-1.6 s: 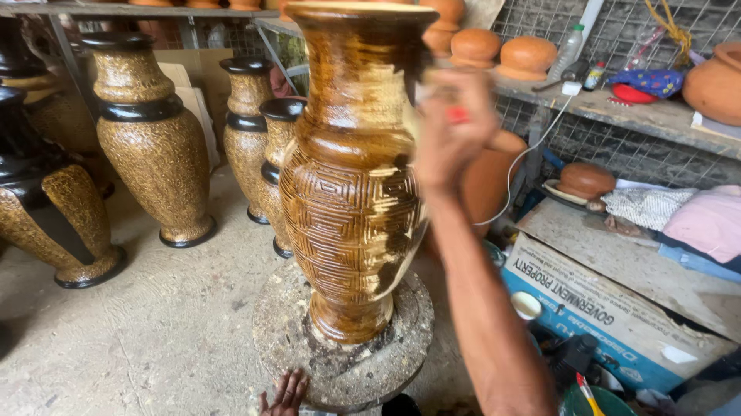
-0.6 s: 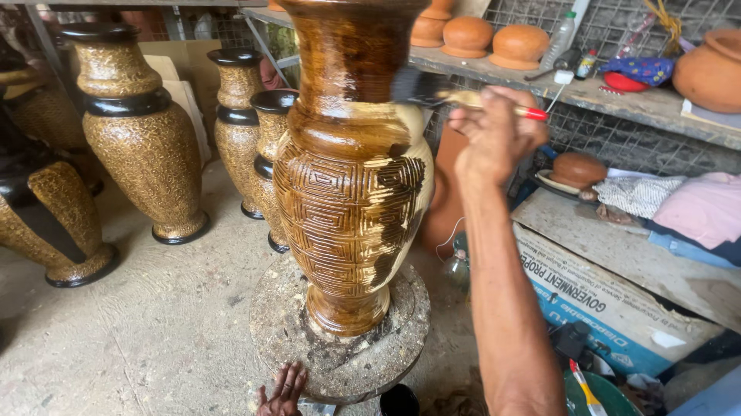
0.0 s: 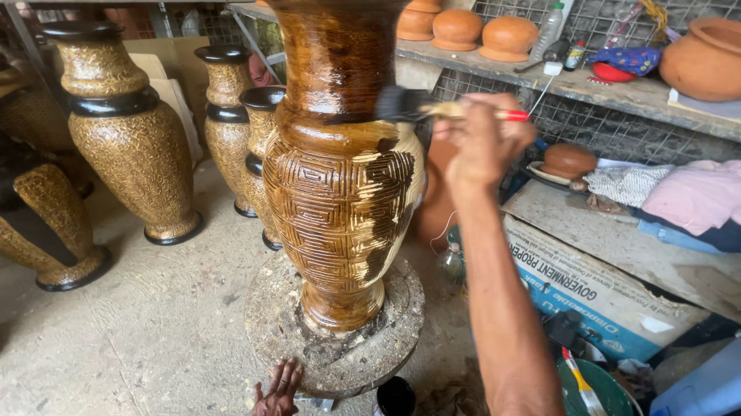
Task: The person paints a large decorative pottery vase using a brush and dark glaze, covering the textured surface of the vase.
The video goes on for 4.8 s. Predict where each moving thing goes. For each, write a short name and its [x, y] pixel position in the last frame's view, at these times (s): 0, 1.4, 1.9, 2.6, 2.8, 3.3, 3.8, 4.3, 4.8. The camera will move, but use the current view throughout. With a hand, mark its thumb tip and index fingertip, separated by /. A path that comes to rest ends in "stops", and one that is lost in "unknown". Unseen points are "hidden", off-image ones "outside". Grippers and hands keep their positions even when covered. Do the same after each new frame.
paintbrush with black bristles and red-tipped handle: [446, 110] [407, 196] [434, 166] [472, 195] [489, 204] [482, 216] [453, 269] [439, 283] [424, 213]
right hand: [473, 100]/[471, 97] [404, 204]/[397, 204] [463, 170]/[463, 164] [501, 201]/[503, 199] [508, 210]/[510, 209] [503, 216]/[502, 213] [465, 263]/[463, 263] [459, 287]/[461, 283] [449, 224]/[451, 215]

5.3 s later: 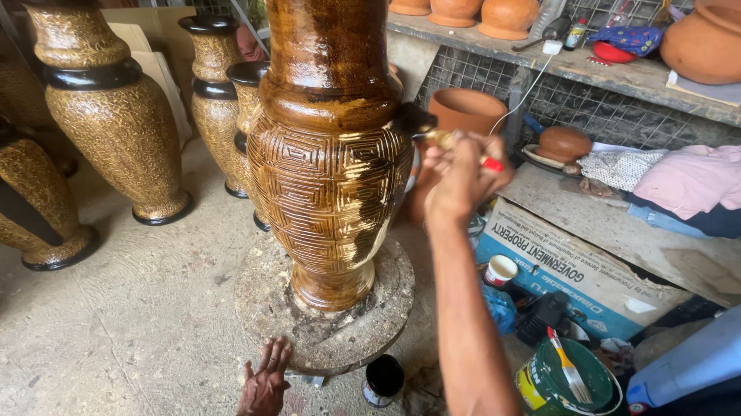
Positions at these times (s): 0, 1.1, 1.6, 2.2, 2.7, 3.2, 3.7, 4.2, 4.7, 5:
paintbrush with black bristles and red-tipped handle: [441, 138] [407, 145] [372, 166] [397, 157] [375, 155] [335, 224] [354, 243] [404, 240] [356, 270] [403, 255]
right hand: [462, 135]/[460, 138] [422, 148]/[420, 142] [378, 175]/[368, 172] [427, 155]/[425, 152] [416, 144]/[410, 145] [329, 252]/[322, 246] [349, 276]/[343, 266] [420, 254]/[423, 248] [371, 288]/[372, 279] [411, 266]/[411, 260]

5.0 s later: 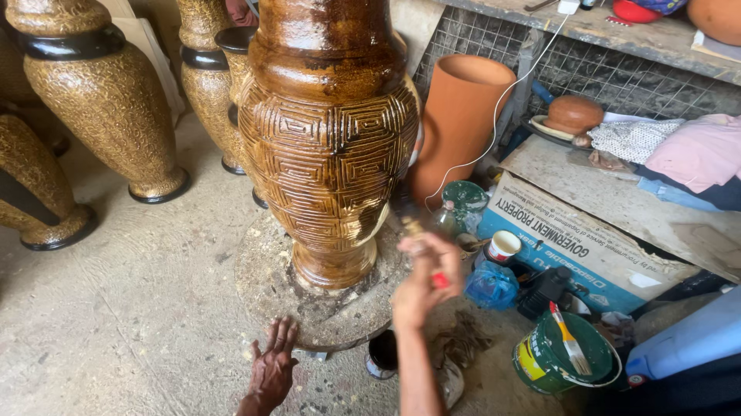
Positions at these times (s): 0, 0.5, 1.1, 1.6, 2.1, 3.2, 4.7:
paintbrush with black bristles and red-tipped handle: [413, 231] [416, 243] [420, 238] [375, 265] [374, 262] [364, 278] [445, 243]
right hand: [421, 243]/[422, 236] [427, 255]/[430, 249] [439, 247]/[440, 243] [377, 284]/[373, 280] [382, 281]/[385, 274] [375, 291]/[377, 289] [467, 258]/[470, 253]

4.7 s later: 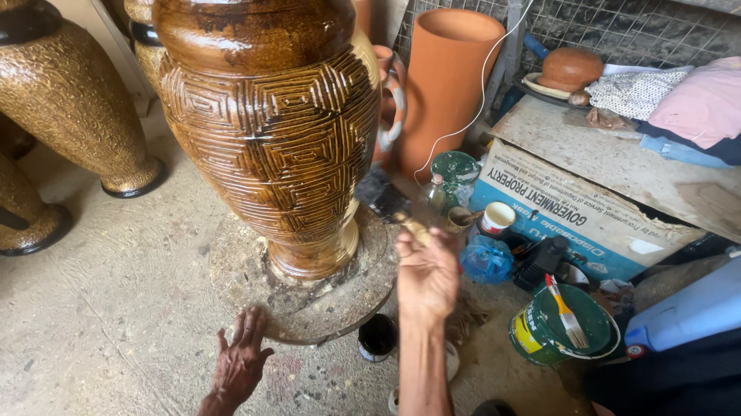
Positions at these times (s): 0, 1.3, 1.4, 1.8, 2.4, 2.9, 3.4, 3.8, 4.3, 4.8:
paintbrush with black bristles and red-tipped handle: [411, 225] [411, 226] [385, 246] [402, 239] [375, 262] [389, 246] [357, 273] [357, 276] [345, 274] [347, 267]
right hand: [436, 240]/[440, 235] [420, 235]/[422, 233] [393, 265]/[395, 264] [411, 242]/[412, 242] [390, 269]/[394, 269] [403, 245]/[405, 245] [366, 274]/[367, 274] [367, 278]/[368, 277] [352, 280]/[357, 278] [343, 276]/[342, 277]

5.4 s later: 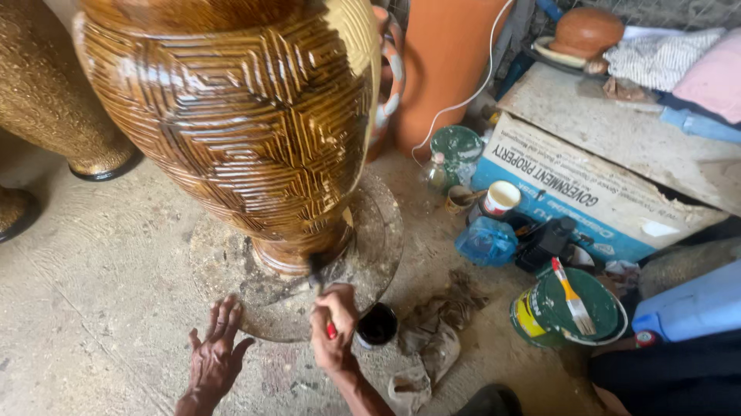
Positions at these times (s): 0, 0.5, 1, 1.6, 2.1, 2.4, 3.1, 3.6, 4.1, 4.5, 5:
paintbrush with black bristles and red-tipped handle: [323, 296] [348, 295] [439, 285] [355, 299] [390, 288] [423, 276] [385, 132] [406, 38] outside [384, 31] [404, 200]
large brown vase with carved geometric pattern: [241, 92] [245, 96] [243, 91] [261, 99] [257, 100] [229, 89] [199, 79] [187, 81] stops
left hand: [252, 339]/[240, 304] [259, 346]/[247, 305] [250, 335]/[232, 308] [267, 345]/[253, 317] [263, 340]/[250, 317] [265, 354]/[250, 322] [273, 358]/[255, 313] [269, 355]/[252, 312] [271, 353]/[253, 309] [270, 355]/[255, 312] [269, 361]/[253, 319]
right hand: [320, 300]/[316, 307] [354, 293]/[353, 294] [455, 287]/[453, 286] [366, 295]/[366, 293] [404, 289]/[406, 286] [439, 280]/[436, 280] [413, 131]/[420, 119] [448, 22]/[439, 16] outside [423, 20]/[410, 13] [423, 194]/[424, 188]

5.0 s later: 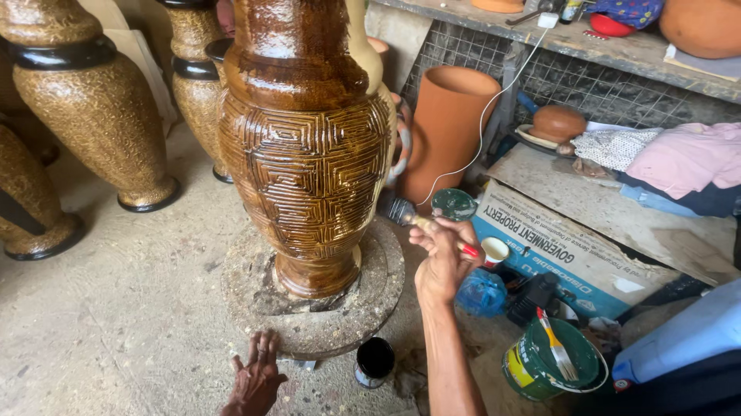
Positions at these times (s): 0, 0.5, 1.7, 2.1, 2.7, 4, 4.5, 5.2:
paintbrush with black bristles and red-tipped handle: [424, 224] [363, 230] [369, 256] [339, 274] [356, 267] [331, 240] [443, 256] [420, 123]
right hand: [437, 220]/[439, 216] [377, 247]/[383, 244] [381, 274]/[386, 266] [358, 283]/[358, 282] [364, 282]/[366, 280] [332, 264]/[335, 273] [455, 262]/[459, 257] [429, 115]/[429, 113]

